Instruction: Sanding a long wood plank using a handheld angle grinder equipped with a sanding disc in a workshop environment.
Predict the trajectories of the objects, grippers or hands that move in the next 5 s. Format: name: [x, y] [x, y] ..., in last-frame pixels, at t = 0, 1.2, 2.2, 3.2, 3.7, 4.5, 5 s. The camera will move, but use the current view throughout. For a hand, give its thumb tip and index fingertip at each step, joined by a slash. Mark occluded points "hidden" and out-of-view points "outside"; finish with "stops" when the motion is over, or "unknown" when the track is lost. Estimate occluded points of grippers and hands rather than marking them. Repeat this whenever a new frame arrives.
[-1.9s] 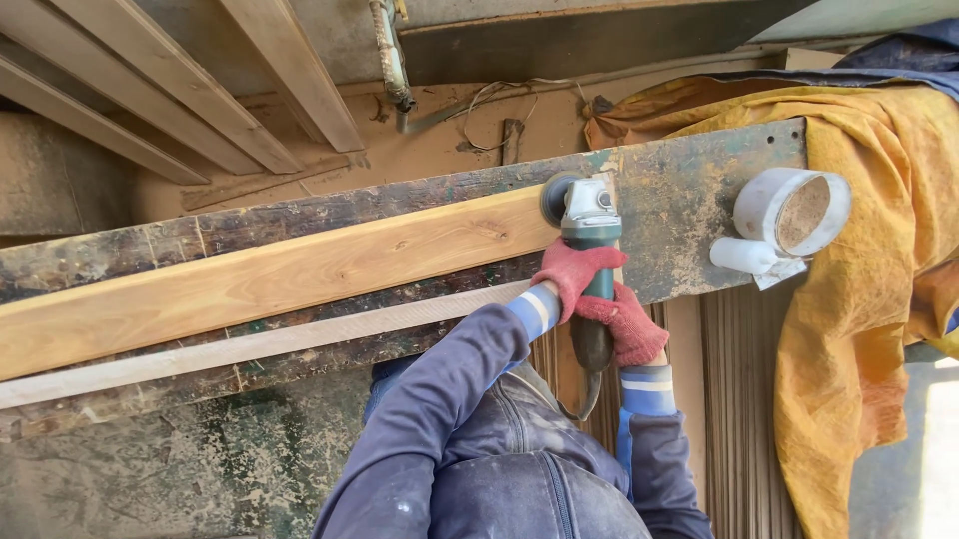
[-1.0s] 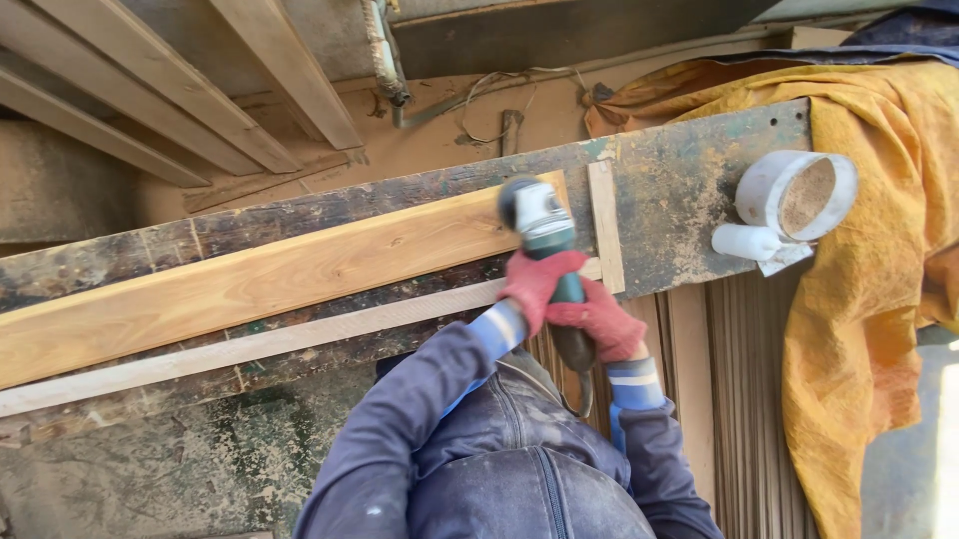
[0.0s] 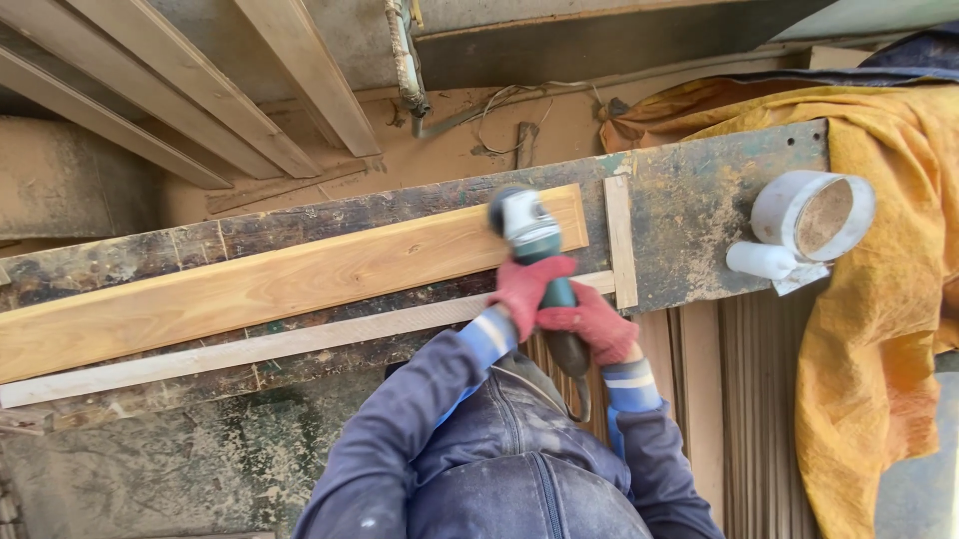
teal and silver angle grinder with sanding disc: [542, 262] [605, 268] [601, 249] [165, 351] [372, 295] [413, 306] [209, 346]
left hand: [583, 261]/[551, 253] [636, 269]/[607, 254] [627, 246]/[606, 245] [172, 343]/[188, 332] [406, 271]/[396, 282] [441, 311]/[435, 296] [225, 345]/[237, 332]
right hand: [527, 319]/[538, 295] [585, 318]/[595, 307] [582, 293]/[593, 286] [158, 407]/[192, 367] [335, 355]/[360, 334] [377, 360]/[400, 344] [182, 412]/[224, 368]

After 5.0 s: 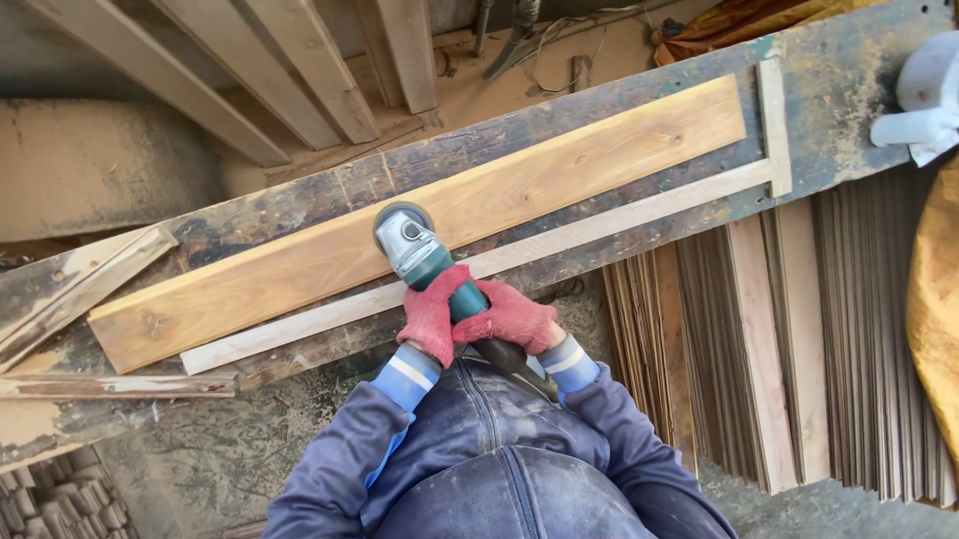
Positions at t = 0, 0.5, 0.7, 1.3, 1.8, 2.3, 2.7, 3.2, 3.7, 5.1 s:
teal and silver angle grinder with sanding disc: [437, 279] [651, 212] [679, 201] [672, 201] [651, 213] [520, 261] [671, 192] [702, 180] [527, 263] [468, 276]
left hand: [458, 273]/[450, 265] [686, 214]/[655, 201] [717, 200]/[688, 194] [710, 206]/[678, 195] [693, 209]/[646, 205] [554, 245]/[528, 249] [705, 196]/[678, 187] [744, 179]/[702, 170] [560, 256]/[530, 248] [510, 266]/[479, 259]
right hand: [441, 342]/[449, 303] [634, 268]/[642, 253] [661, 254]/[667, 244] [660, 264]/[663, 244] [656, 273]/[661, 255] [542, 323]/[534, 284] [658, 254]/[661, 236] [684, 238]/[690, 229] [520, 326]/[530, 302] [465, 338]/[477, 308]

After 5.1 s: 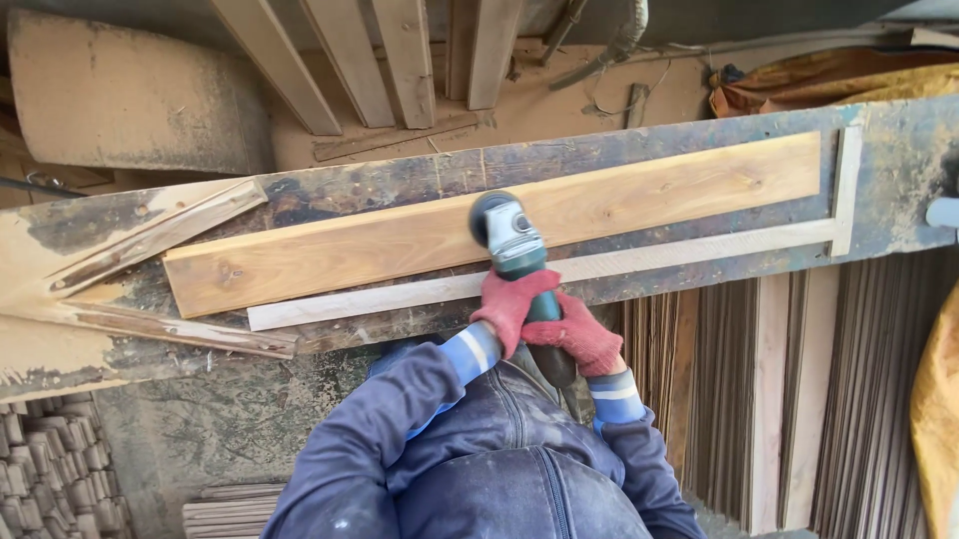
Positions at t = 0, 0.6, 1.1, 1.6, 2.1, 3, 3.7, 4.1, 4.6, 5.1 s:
teal and silver angle grinder with sanding disc: [524, 275] [597, 268] [584, 266] [789, 241] [742, 211] [835, 242] [767, 358] [754, 292] outside [954, 169]
left hand: [570, 273]/[533, 260] [629, 281]/[607, 253] [626, 267]/[589, 254] [835, 248]/[787, 234] [777, 208]/[745, 203] [842, 257]/[815, 222] [801, 395]/[803, 362] [809, 324]/[780, 291] outside/[910, 240] [642, 250]/[627, 241]
right hand: [517, 336]/[528, 308] [569, 322]/[580, 306] [580, 326]/[583, 298] [774, 286]/[774, 278] [749, 265]/[727, 238] [819, 317]/[802, 274] [755, 449]/[726, 396] [716, 365]/[759, 318] [911, 295]/[899, 271] [930, 213]/[894, 191]

